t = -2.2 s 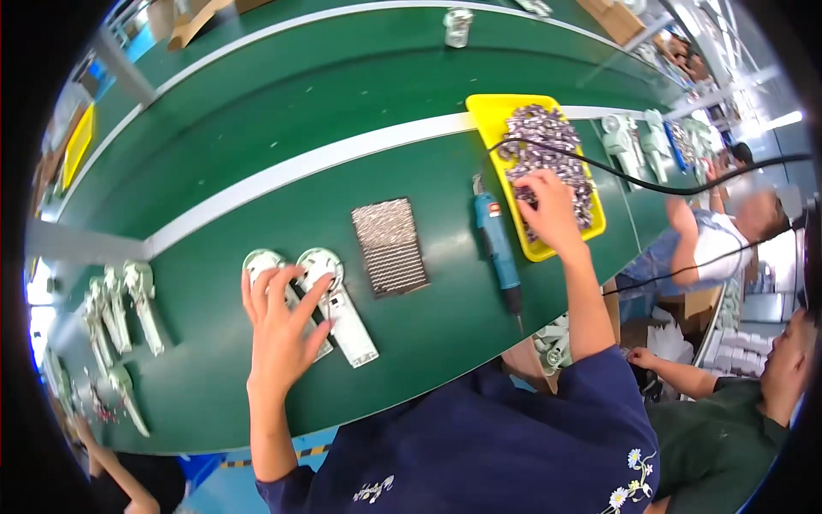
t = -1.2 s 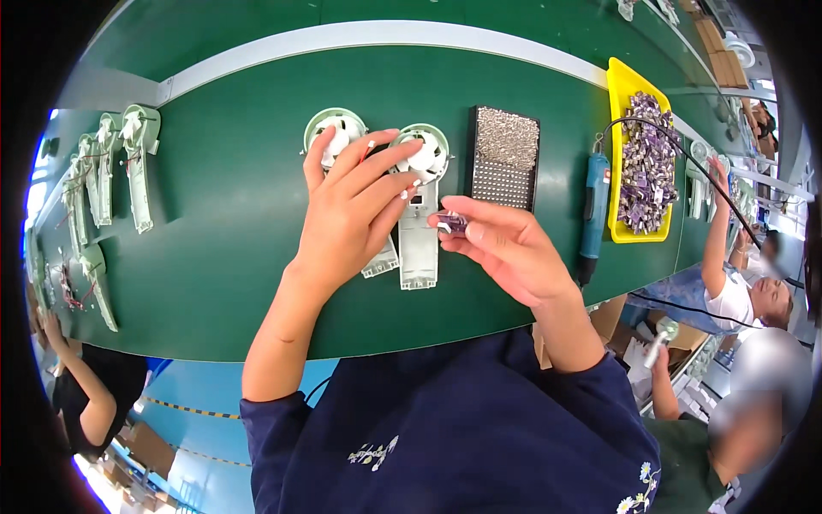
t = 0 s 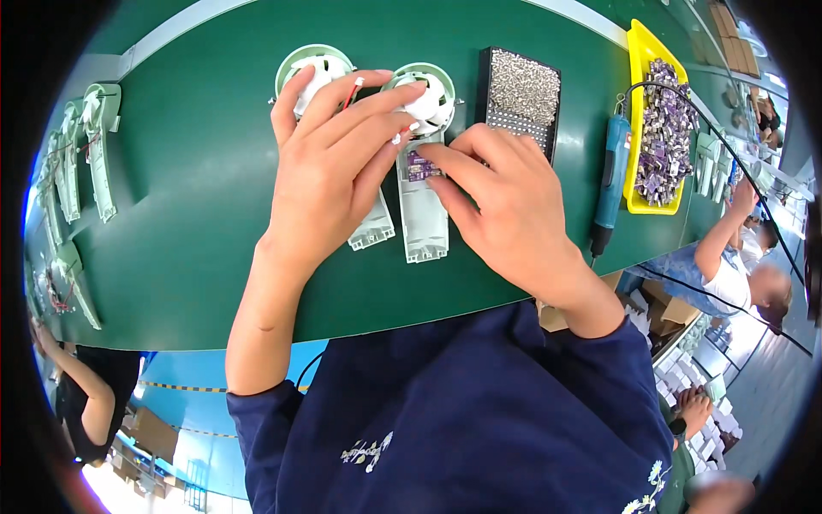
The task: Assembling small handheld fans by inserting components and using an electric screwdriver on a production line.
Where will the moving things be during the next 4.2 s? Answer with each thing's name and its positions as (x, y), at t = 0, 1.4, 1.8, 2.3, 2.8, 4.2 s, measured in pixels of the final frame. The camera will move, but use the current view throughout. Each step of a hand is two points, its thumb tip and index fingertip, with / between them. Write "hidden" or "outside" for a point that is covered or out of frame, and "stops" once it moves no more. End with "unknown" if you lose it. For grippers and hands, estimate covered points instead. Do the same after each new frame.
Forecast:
teal electric screwdriver: (611, 180) (620, 180) (682, 238) (662, 227) (655, 239) (605, 269)
left hand: (392, 132)/(400, 129) (383, 176)/(384, 175) (385, 175)/(387, 174) (385, 177)/(388, 174) (389, 175)/(394, 170) (401, 170)/(403, 169)
right hand: (439, 179)/(430, 153) (608, 183)/(612, 170) (700, 339)/(744, 202) (669, 330)/(693, 180) (648, 342)/(710, 180) (651, 426)/(779, 271)

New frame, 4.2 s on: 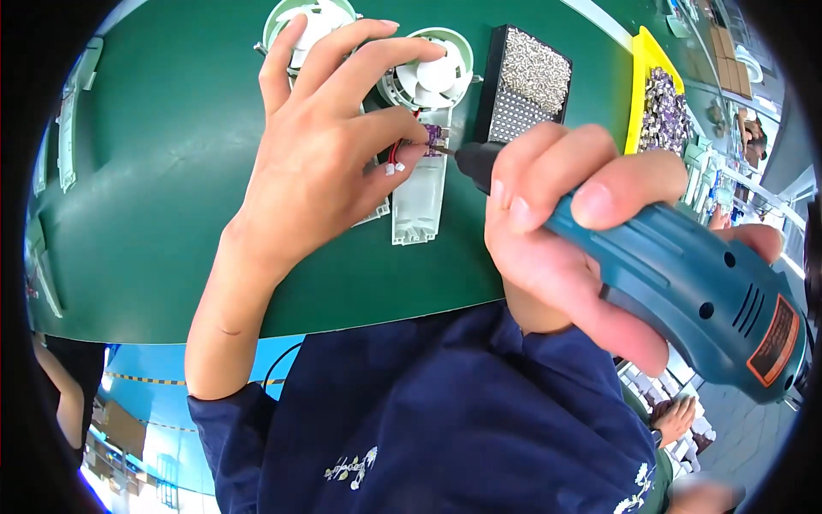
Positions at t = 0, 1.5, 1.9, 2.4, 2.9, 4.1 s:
teal electric screwdriver: (642, 257) (680, 207) (682, 234) (666, 286) (638, 282) (652, 150)
small purple circuit board: (433, 140) (432, 140) (435, 141) (440, 142) (438, 145) outside
left hand: (398, 144)/(401, 141) (412, 158)/(411, 149) (417, 158)/(410, 149) (409, 158)/(411, 150) (409, 157)/(413, 153) (263, 110)/(224, 27)
right hand: (675, 423)/(797, 266) (710, 345)/(779, 174) (707, 367)/(791, 193) (653, 408)/(788, 264) (623, 413)/(777, 278) (639, 164)/(666, 150)

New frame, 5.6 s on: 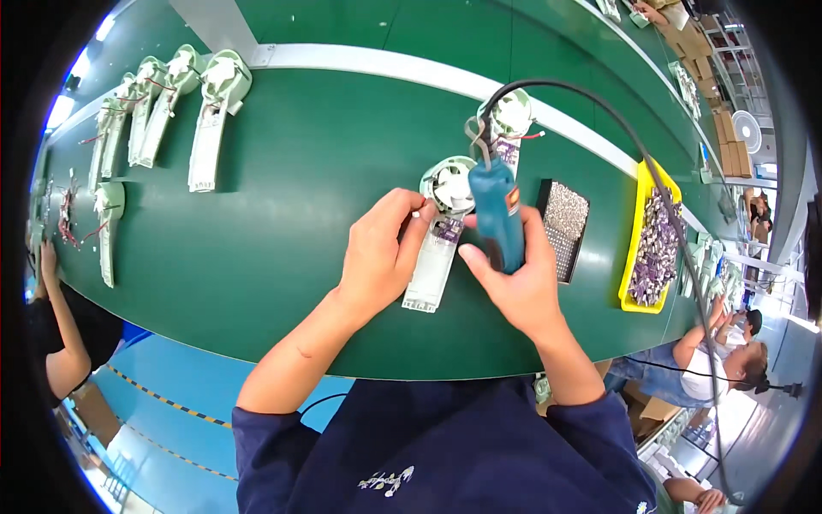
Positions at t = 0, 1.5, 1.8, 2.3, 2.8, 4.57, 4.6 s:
teal electric screwdriver: (497, 221) (463, 222) (478, 211) (465, 226) (450, 229) (525, 256) (526, 260)
pale green fan housing: (442, 231) (449, 236) (449, 231) (448, 233) (450, 233) (482, 229) (482, 229)
small purple circuit board: (447, 229) (440, 252) (446, 245) (444, 249) (426, 257) (446, 300) (453, 298)
left hand: (423, 210)/(420, 207) (430, 226)/(435, 229) (440, 233)/(437, 235) (433, 217)/(433, 224) (414, 220)/(421, 215) (451, 304)/(452, 281) (456, 305)/(459, 281)
right hand: (461, 254)/(489, 213) (441, 255)/(463, 207) (452, 241)/(475, 206) (453, 253)/(469, 209) (448, 258)/(454, 212) (485, 286)/(507, 250) (482, 291)/(505, 251)

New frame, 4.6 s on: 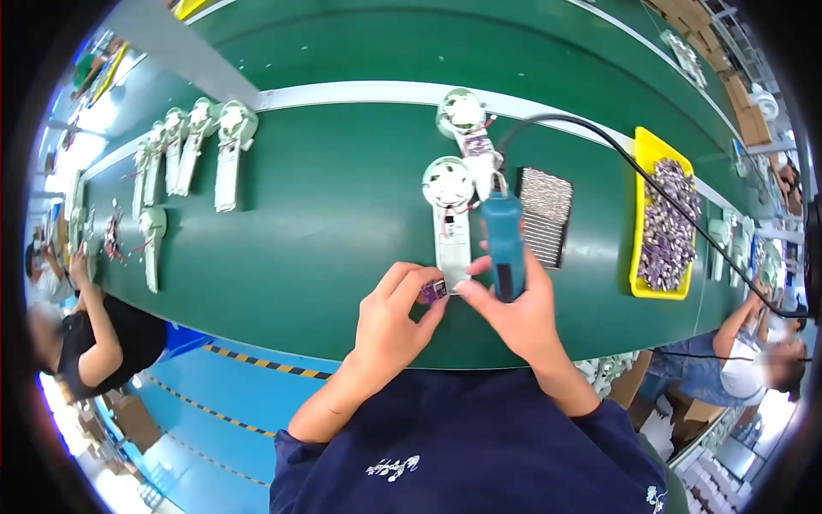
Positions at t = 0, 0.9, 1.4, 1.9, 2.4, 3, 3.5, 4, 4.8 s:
teal electric screwdriver: (505, 251) (528, 226) (468, 205) (454, 201) (460, 207) (450, 203) (449, 204) (637, 255) (621, 271)
pale green fan housing: (452, 224) (452, 224) (450, 229) (443, 225) (436, 225) (434, 225) (440, 225) (450, 224) (450, 224)
small purple circuit board: (434, 290) (488, 246) (455, 232) (446, 231) (437, 230) (434, 228) (435, 233) (440, 232) (448, 232)
left hand: (439, 297)/(436, 274) (432, 254)/(459, 216) (431, 231)/(435, 214) (430, 225)/(425, 210) (425, 216)/(419, 202) (424, 218)/(416, 206) (425, 233)/(430, 218) (423, 241)/(429, 227) (432, 242)/(434, 229)
right hand: (463, 282)/(484, 244) (501, 252)/(503, 246) (473, 237)/(479, 212) (468, 229)/(469, 200) (449, 239)/(465, 197) (444, 237)/(464, 195) (441, 237)/(464, 197) (678, 323)/(671, 211) (635, 354)/(642, 230)

